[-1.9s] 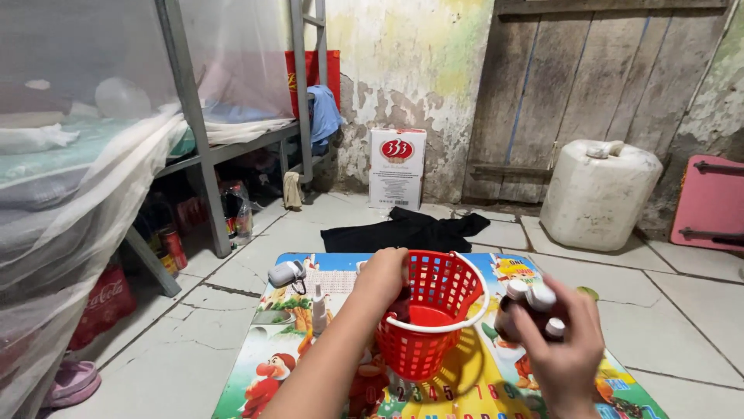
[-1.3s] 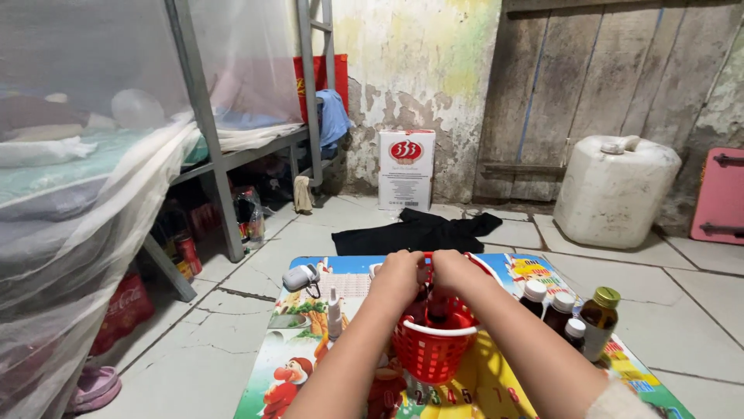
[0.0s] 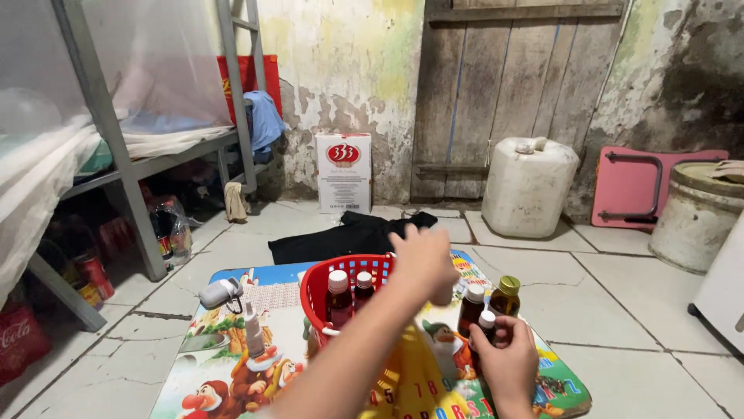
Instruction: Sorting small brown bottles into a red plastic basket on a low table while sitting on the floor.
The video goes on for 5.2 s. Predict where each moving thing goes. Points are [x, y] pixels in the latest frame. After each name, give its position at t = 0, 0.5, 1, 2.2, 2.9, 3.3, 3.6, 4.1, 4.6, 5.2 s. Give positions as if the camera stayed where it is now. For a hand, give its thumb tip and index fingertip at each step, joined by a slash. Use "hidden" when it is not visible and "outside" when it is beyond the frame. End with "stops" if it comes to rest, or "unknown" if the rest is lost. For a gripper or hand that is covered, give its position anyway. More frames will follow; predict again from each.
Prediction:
small brown bottle with pink label: [471, 311] [471, 311] [471, 311] [471, 311] [417, 248] [386, 302] stops
slim brown bottle with white cap: [485, 334] [482, 344] [452, 274] [372, 306] stops
squat brown bottle with white label: [441, 286] [363, 299] [363, 306] hidden hidden [371, 282] [371, 282] hidden hidden [471, 298]
brown bottle with gold cap: [503, 306] [503, 306] [503, 306] [503, 308] [503, 310] [507, 314] [506, 310] [354, 312] stops
left hand: [443, 264]/[434, 248] [368, 280]/[357, 275] [368, 301]/[365, 292] [381, 298]/[370, 281] [413, 241]/[411, 220] [338, 305]/[344, 282] [329, 297]/[339, 280] [335, 297]/[341, 284] [331, 296]/[341, 276] [332, 295]/[342, 273]
right hand: [475, 331]/[496, 326] [473, 335]/[494, 327] [463, 276]/[471, 247] [486, 327]/[511, 300] [485, 326]/[508, 306] [491, 321]/[537, 291] [490, 312]/[524, 290] [349, 340]/[343, 299] [376, 324]/[360, 301] [470, 293]/[485, 262]

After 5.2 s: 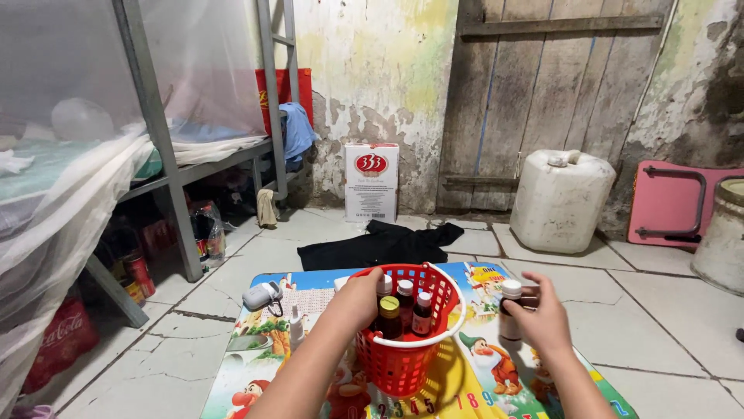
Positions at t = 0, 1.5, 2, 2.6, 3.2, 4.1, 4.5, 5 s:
large brown bottle with white cap: [384, 289] [384, 289] [384, 289] [384, 289] [389, 312] [385, 311] [386, 308] [476, 250]
brown bottle with purple label: [405, 304] [405, 304] [405, 304] [405, 304] [405, 304] [558, 335] [545, 330] [540, 324]
brown bottle with gold cap: [388, 319] [529, 311] [530, 298] stops
left hand: [372, 302]/[381, 281] [367, 303]/[381, 281] [511, 292]/[511, 254] [485, 283]/[472, 260] [384, 305]/[383, 287] [384, 306]/[381, 283] [386, 305]/[385, 280] [481, 251]/[474, 221]
right hand: [509, 306]/[523, 275] [522, 315]/[539, 297] [538, 305]/[528, 299] [551, 305]/[533, 303] [510, 291]/[529, 266] [548, 305]/[559, 284] [537, 330]/[551, 314] [565, 320]/[545, 313]

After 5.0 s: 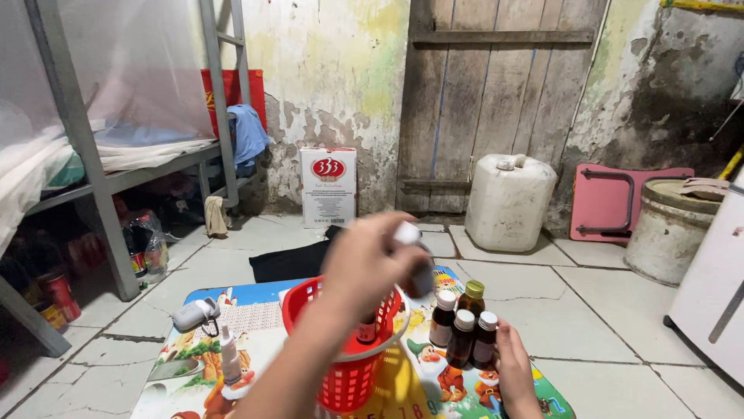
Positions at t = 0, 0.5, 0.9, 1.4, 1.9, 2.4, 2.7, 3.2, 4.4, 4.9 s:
large brown bottle with white cap: [414, 261] [494, 357] [487, 360] [487, 360] [487, 360] [487, 360] [489, 361] [492, 362] [338, 318] [340, 324]
small brown bottle with pink label: [366, 327] [366, 327] [366, 327] [369, 325] [451, 282] [458, 371] [391, 280] [320, 334] hidden [319, 335]
left hand: [418, 262]/[412, 229] [497, 354]/[498, 332] [359, 310]/[355, 297] [373, 316]/[371, 305] [441, 273]/[431, 269] [461, 353]/[458, 341] [394, 279]/[376, 265] [315, 317]/[311, 301] [312, 316]/[315, 302] [321, 327]/[317, 307]
right hand: [510, 326]/[492, 318] [518, 326]/[492, 324] [519, 327]/[491, 325] [522, 329]/[493, 327] [524, 335]/[496, 334] [522, 343]/[506, 341] [487, 351]/[503, 342] [485, 351]/[503, 344] [352, 300]/[363, 268] [461, 343]/[491, 319]

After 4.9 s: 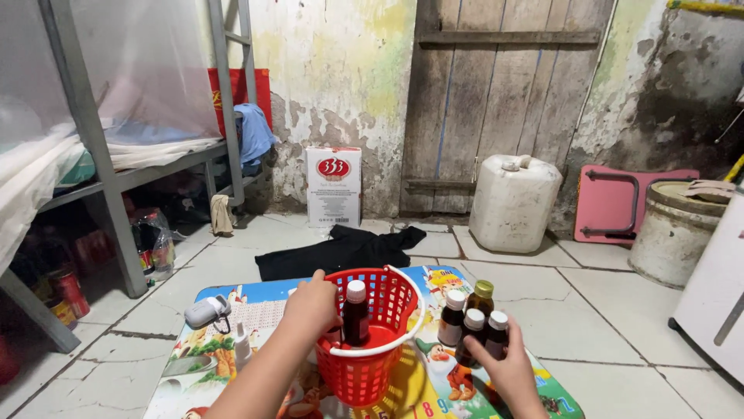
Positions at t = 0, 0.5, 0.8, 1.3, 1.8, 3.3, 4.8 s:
brown bottle with purple label: [495, 338] [496, 343] [514, 345] [521, 362] [522, 360] hidden [374, 318]
slim brown bottle with white cap: [471, 336] [471, 336] [446, 319] [398, 286] [336, 334] hidden hidden
brown bottle with gold cap: [480, 305] [480, 305] [480, 305] [480, 305] [480, 305] [482, 321] [478, 301]
left hand: [334, 324]/[330, 305] [460, 313]/[458, 298] [497, 336]/[490, 319] [391, 259]/[382, 255] [358, 320]/[359, 318] [391, 311]/[391, 300] [335, 335]/[358, 305]
right hand: [472, 341]/[501, 317] [487, 335]/[495, 326] [520, 329]/[512, 334] [529, 333]/[529, 338] [528, 336]/[523, 336] [477, 333]/[490, 316] [506, 295]/[519, 292]

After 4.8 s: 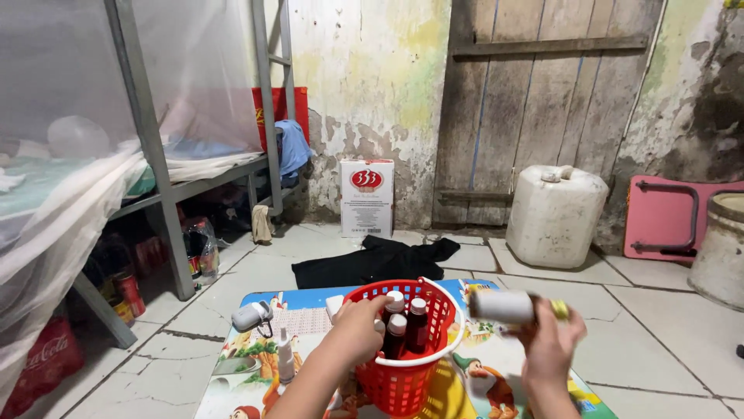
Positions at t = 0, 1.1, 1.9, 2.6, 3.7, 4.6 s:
small brown bottle with pink label: hidden [433, 276] [516, 334] [524, 330] [517, 336] [517, 336]
squat brown bottle with white label: hidden hidden [439, 251] [500, 340] [486, 333] [486, 333]
brown bottle with gold cap: [514, 307] [425, 327] [425, 327] [425, 327] [420, 327] [544, 335]
left hand: [372, 333]/[394, 306] [374, 326]/[377, 318] [443, 248]/[436, 231] [515, 332]/[510, 312] [373, 315]/[396, 298] [394, 315]/[395, 306]
right hand: [543, 301]/[557, 299] [444, 287]/[455, 277] [509, 346]/[529, 321] [537, 347]/[529, 329] [424, 326]/[417, 303] [539, 332]/[553, 317]

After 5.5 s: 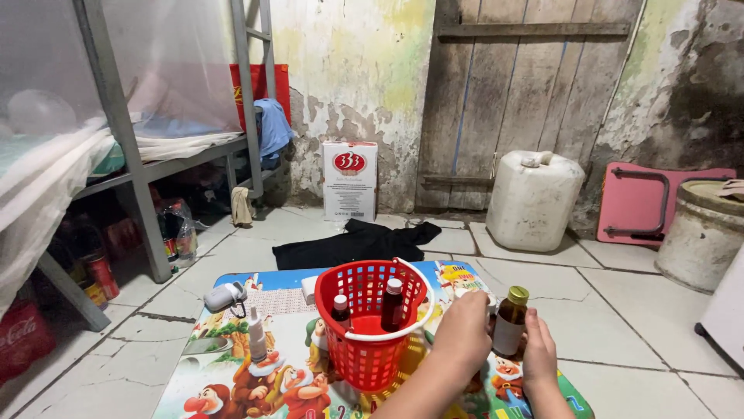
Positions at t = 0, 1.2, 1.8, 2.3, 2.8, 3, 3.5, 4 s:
brown bottle with purple label: [392, 305] [385, 312] [491, 353] [503, 333] stops
slim brown bottle with white cap: [341, 313] hidden hidden hidden hidden [384, 245] [487, 356] [495, 360]
left hand: [478, 322]/[483, 311] [331, 302]/[327, 290] [337, 304]/[326, 286] [344, 303]/[336, 292] [341, 290]/[335, 281] [399, 258]/[373, 237] [481, 338]/[483, 325] [466, 318]/[477, 298]
right hand: [537, 311]/[518, 312] [397, 301]/[394, 290] [504, 335]/[513, 314] unknown

